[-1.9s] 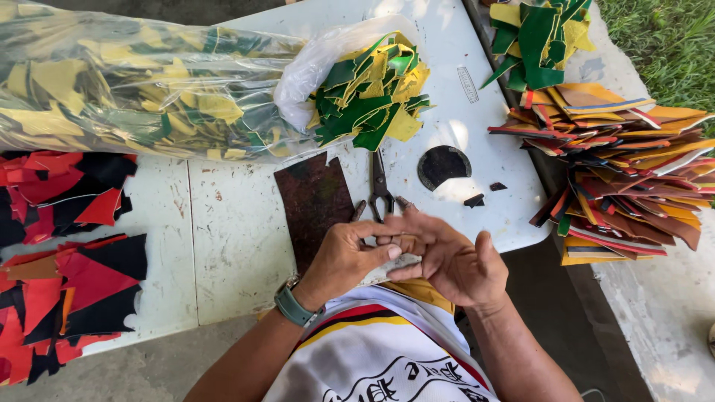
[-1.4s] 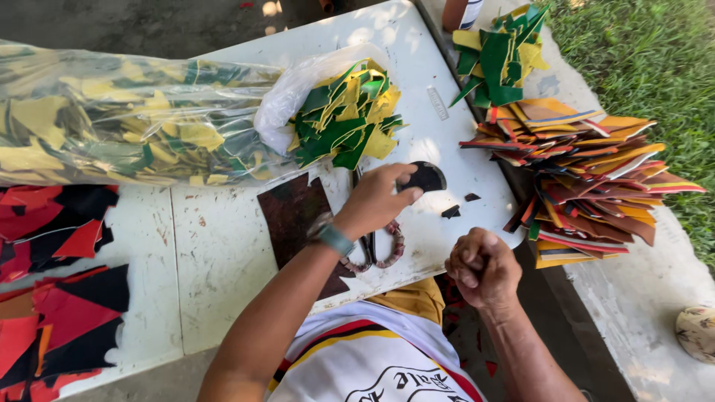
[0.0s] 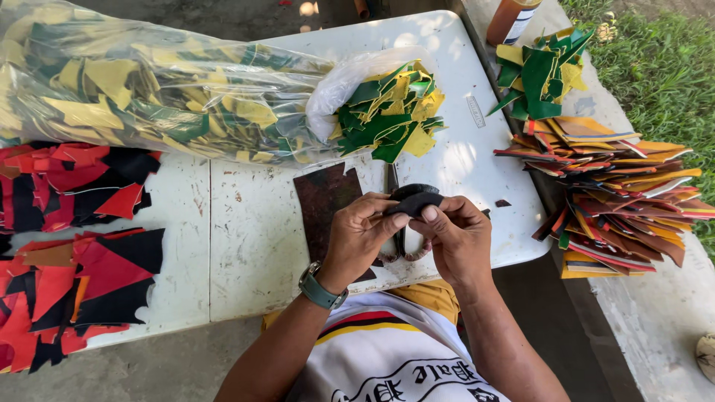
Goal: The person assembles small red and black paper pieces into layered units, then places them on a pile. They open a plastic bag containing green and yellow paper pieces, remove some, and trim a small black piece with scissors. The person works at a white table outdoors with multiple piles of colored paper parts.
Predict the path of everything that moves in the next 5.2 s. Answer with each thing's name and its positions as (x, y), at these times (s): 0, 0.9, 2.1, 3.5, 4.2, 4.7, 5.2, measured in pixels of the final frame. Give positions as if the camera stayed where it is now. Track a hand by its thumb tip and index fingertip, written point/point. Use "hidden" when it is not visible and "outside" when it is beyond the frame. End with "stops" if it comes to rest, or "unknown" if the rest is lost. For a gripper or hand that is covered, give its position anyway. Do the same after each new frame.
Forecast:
small black oval piece: (414, 204) (404, 207) (390, 222) (390, 214) (380, 239) (361, 220) (365, 220)
left hand: (402, 218)/(404, 206) (387, 219)/(384, 216) (390, 231)/(380, 224) (378, 224)/(366, 218) (388, 233)/(392, 225) (378, 234)/(378, 204) (378, 232)/(374, 205)
right hand: (433, 211)/(437, 210) (418, 212)/(428, 213) (406, 221)/(415, 187) (405, 227)/(409, 216) (408, 234)/(405, 228) (420, 223)/(409, 209) (402, 227)/(405, 213)

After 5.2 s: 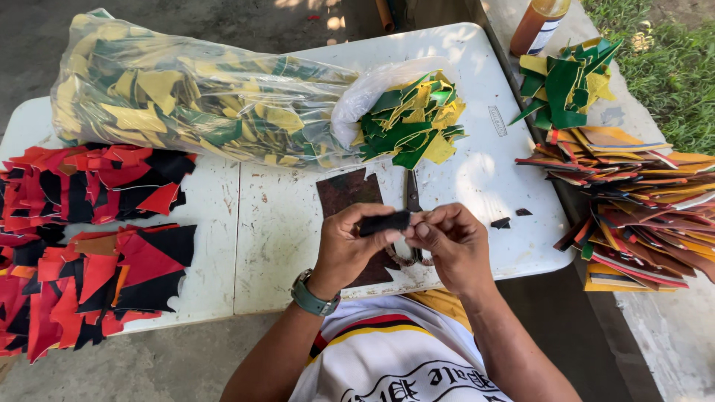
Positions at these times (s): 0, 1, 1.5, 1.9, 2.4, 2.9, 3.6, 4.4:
small black oval piece: (385, 222) (384, 227) (393, 230) (393, 238) (395, 229) (392, 212) (402, 205) (397, 215)
left hand: (398, 236)/(395, 210) (375, 235)/(365, 213) (381, 241)/(384, 226) (379, 238)/(379, 230) (396, 240)/(390, 235) (401, 235)/(395, 232) (411, 228)/(397, 219) (404, 234)/(396, 230)
right hand: (421, 232)/(424, 219) (404, 255)/(399, 238) (417, 243)/(417, 230) (415, 251)/(428, 218) (405, 236)/(423, 219) (408, 227)/(418, 193) (419, 211)/(436, 190) (406, 219)/(420, 197)

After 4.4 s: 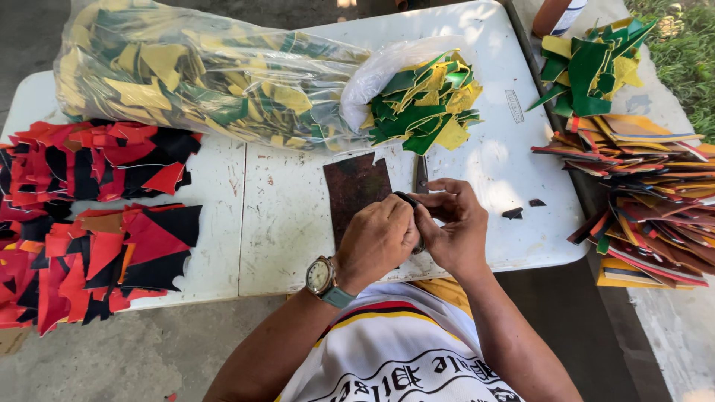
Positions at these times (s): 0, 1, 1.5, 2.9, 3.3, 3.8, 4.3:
small black oval piece: (407, 202) (426, 218) (420, 227) (451, 221) (454, 218) (447, 219) (414, 256)
left hand: (413, 221)/(405, 218) (413, 228)/(419, 199) (410, 232)/(410, 205) (423, 230)/(417, 201) (426, 222)/(419, 206) (421, 221)/(423, 197) (404, 240)/(408, 235)
right hand: (416, 206)/(431, 183) (439, 223)/(442, 195) (427, 225)/(430, 199) (464, 226)/(474, 193) (460, 222)/(482, 210) (448, 231)/(465, 225) (439, 294)/(434, 242)

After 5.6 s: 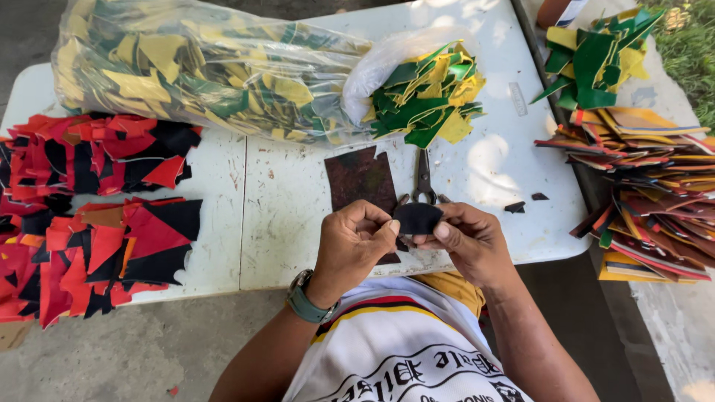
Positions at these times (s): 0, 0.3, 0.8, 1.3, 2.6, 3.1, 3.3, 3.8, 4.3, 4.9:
small black oval piece: (417, 219) (414, 225) (422, 219) (416, 217) (379, 211) (396, 233) (397, 202) (412, 189) (420, 192) (419, 198)
left hand: (395, 224)/(392, 225) (400, 225)/(402, 221) (409, 223)/(416, 220) (398, 209)/(407, 215) (390, 223)/(385, 199) (409, 242)/(406, 218) (397, 220)/(387, 191) (411, 218)/(405, 219) (424, 228)/(409, 232) (405, 231)/(399, 217)
right hand: (443, 226)/(432, 209) (441, 232)/(431, 222) (432, 227)/(425, 214) (423, 224)/(420, 218) (484, 218)/(432, 185) (448, 241)/(404, 207) (431, 235)/(410, 184) (420, 251)/(430, 178) (418, 255)/(434, 187) (473, 221)/(430, 175)

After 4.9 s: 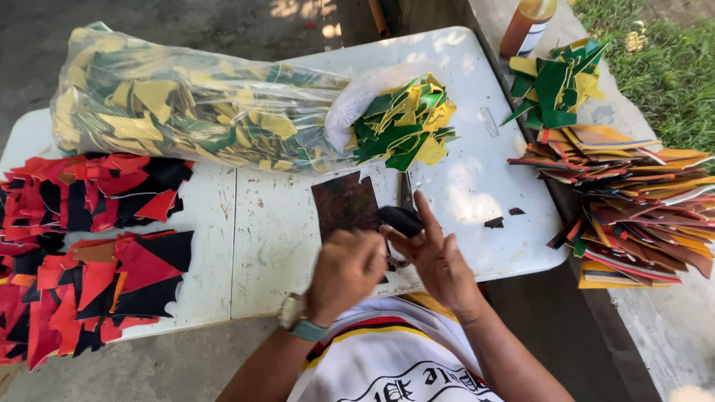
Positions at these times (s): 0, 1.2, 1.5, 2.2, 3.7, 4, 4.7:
small black oval piece: (400, 220) (392, 221) (391, 229) (398, 234) (343, 225) (369, 244) (388, 256)
left hand: (388, 252)/(382, 240) (394, 248)/(387, 250) (393, 259)/(384, 264) (357, 243)/(355, 232) (336, 239)/(319, 244) (365, 258)/(358, 236) (379, 259)/(389, 244)
right hand: (450, 240)/(411, 198) (409, 291)/(405, 211) (397, 298)/(404, 223) (397, 286)/(391, 223) (428, 278)/(410, 232) (404, 298)/(390, 254) (402, 308)/(374, 270)

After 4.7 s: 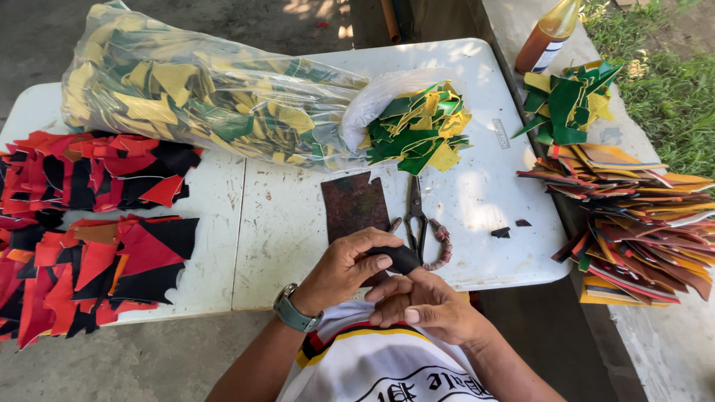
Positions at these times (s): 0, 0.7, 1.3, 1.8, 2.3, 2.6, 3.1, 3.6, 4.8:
small black oval piece: (397, 258) (401, 224) (413, 212) (410, 231) (402, 266) (395, 252) (417, 216) (393, 242) hidden
left hand: (388, 261)/(398, 246) (401, 256)/(389, 244) (413, 245)/(398, 252) (405, 236)/(401, 217) (413, 265)/(410, 262) (393, 240)/(386, 237) (406, 242)/(395, 246) (409, 275)/(396, 284) (402, 357)/(395, 350)
right hand: (409, 310)/(380, 271) (395, 294)/(381, 237) (407, 250)/(406, 203) (402, 272)/(394, 238) (392, 313)/(377, 279) (392, 286)/(387, 252) (397, 269)/(399, 212) (390, 280)/(389, 252) (418, 378)/(420, 372)

